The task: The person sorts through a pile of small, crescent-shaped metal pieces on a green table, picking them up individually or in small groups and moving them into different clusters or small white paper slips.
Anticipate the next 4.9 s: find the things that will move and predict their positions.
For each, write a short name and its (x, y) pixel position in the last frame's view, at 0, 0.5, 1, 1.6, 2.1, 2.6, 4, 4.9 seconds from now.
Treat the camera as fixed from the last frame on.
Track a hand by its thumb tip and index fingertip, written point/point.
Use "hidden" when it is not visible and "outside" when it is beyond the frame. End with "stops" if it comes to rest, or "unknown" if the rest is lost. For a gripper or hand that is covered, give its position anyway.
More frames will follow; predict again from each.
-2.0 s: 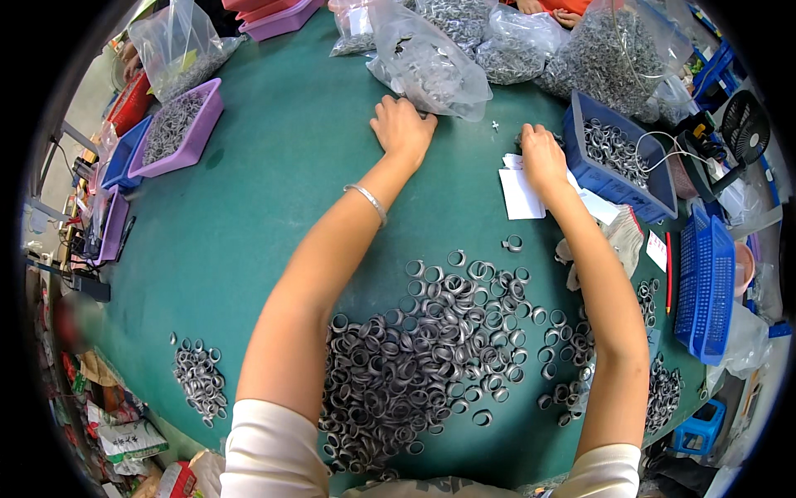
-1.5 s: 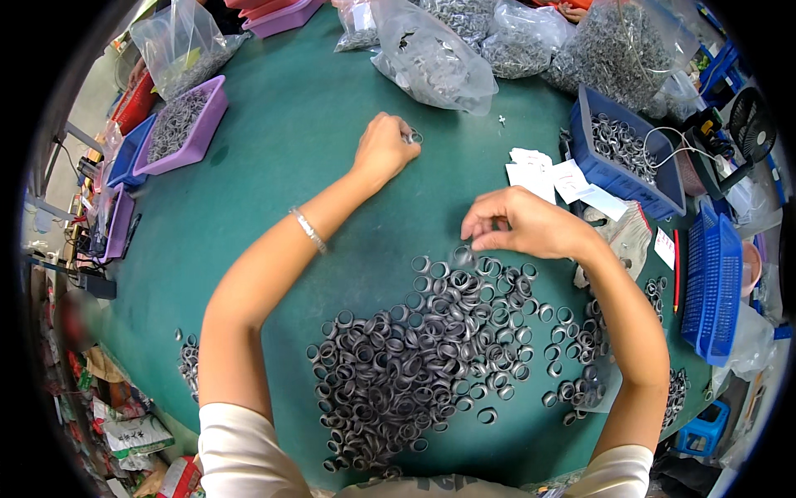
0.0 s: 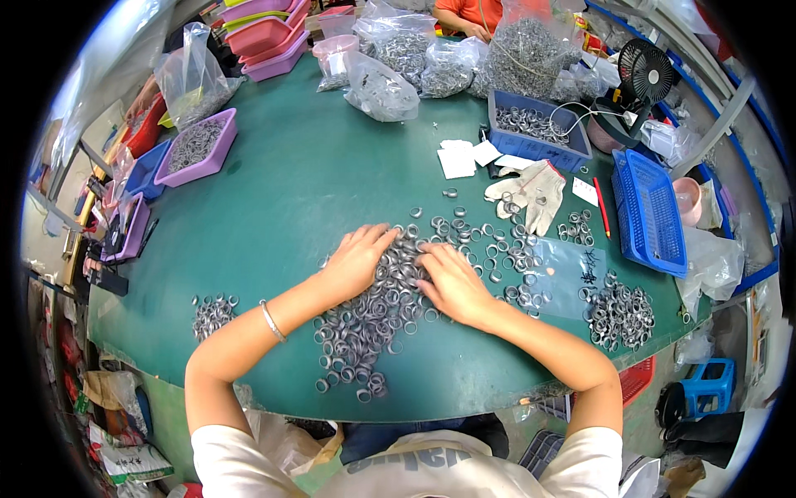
left hand: (370, 256)/(396, 232) (387, 396)/(396, 366) (388, 371)/(390, 346) (385, 384)/(379, 356) (404, 405)/(411, 390) (401, 392)/(414, 378) (408, 395)/(422, 381) (409, 383)/(428, 385)
right hand: (422, 282)/(422, 264) (445, 293)/(456, 257) (425, 352)/(422, 333) (440, 359)/(441, 354) (427, 345)/(422, 335) (419, 389)/(414, 380) (436, 347)/(444, 332) (454, 337)/(455, 334)

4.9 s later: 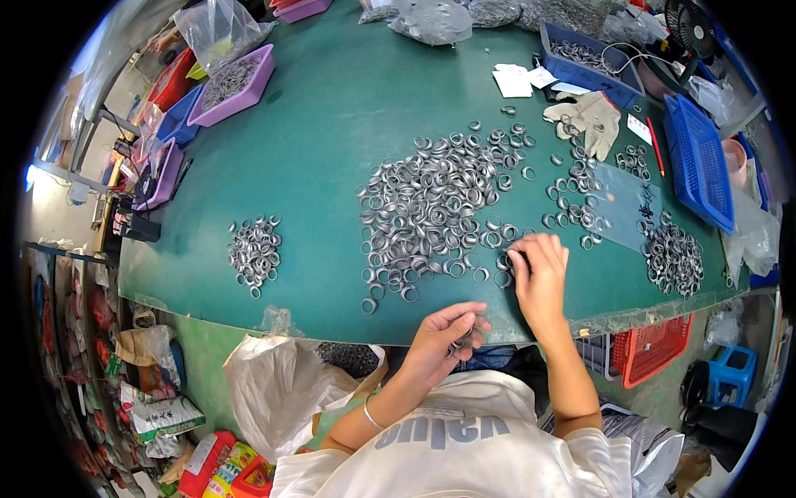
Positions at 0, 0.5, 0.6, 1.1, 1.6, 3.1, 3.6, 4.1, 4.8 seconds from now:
handful of metal rings: (461, 340) (462, 339) (463, 339) (462, 333) (472, 334) (475, 316) (477, 320) (477, 329) (482, 327)
metal ring: hidden hidden hidden hidden (515, 267) (505, 297) (506, 308) hidden hidden
left hand: (465, 302)/(484, 307) (472, 313)/(488, 319) (473, 318)/(491, 310) (470, 316)/(486, 307) (476, 306)/(490, 299) (495, 312)/(497, 282) (500, 318)/(507, 292) (484, 308)/(492, 306) (490, 292)/(503, 301)
right hand: (514, 253)/(515, 249) (513, 267)/(518, 261) (514, 265)/(517, 260) (508, 272)/(513, 265) (485, 316)/(485, 312) (511, 307)/(516, 298) (512, 311)/(504, 315) (520, 258)/(532, 254) (538, 261)/(544, 256)

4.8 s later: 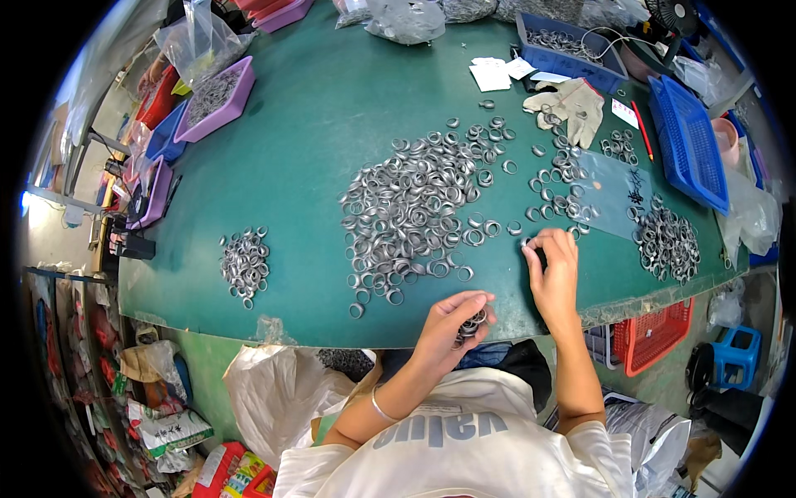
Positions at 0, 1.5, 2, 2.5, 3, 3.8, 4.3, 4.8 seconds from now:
handful of metal rings: (470, 326) (467, 324) (470, 324) (465, 330) (457, 318) (333, 301) (231, 259) hidden
metal ring: hidden (498, 240) (503, 284) (489, 297) (502, 297) hidden hidden hidden
left hand: (475, 291)/(490, 298) (473, 299)/(482, 293) (475, 298)/(482, 292) (474, 302)/(486, 296) (480, 312)/(487, 303) (334, 274)/(339, 267) (233, 244)/(231, 242) (210, 269)/(214, 262)
right hand: (524, 256)/(530, 250) (505, 244)/(505, 238) (498, 284)/(495, 286) (488, 298)/(493, 292) (497, 297)/(489, 296) (482, 301)/(480, 297) (482, 293)/(481, 292) (485, 289)/(482, 287)

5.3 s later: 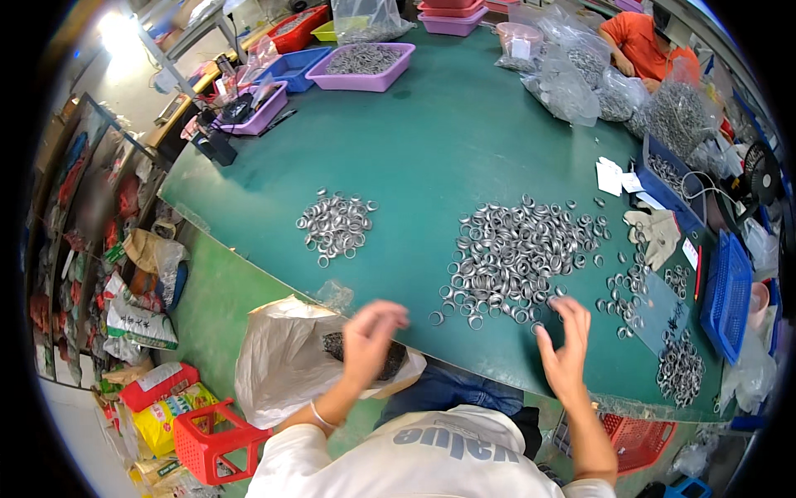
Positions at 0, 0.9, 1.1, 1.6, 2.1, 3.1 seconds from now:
left hand: (394, 315)/(402, 307) (479, 304)/(479, 282) (477, 310)/(479, 287) (512, 356)/(524, 344) (510, 367)/(526, 360) (506, 328)/(535, 342)
right hand: (541, 329)/(553, 302) (537, 325)/(538, 311) (553, 330)/(556, 321) (520, 369)/(516, 366) (558, 329)/(559, 325) (553, 336)/(558, 323)

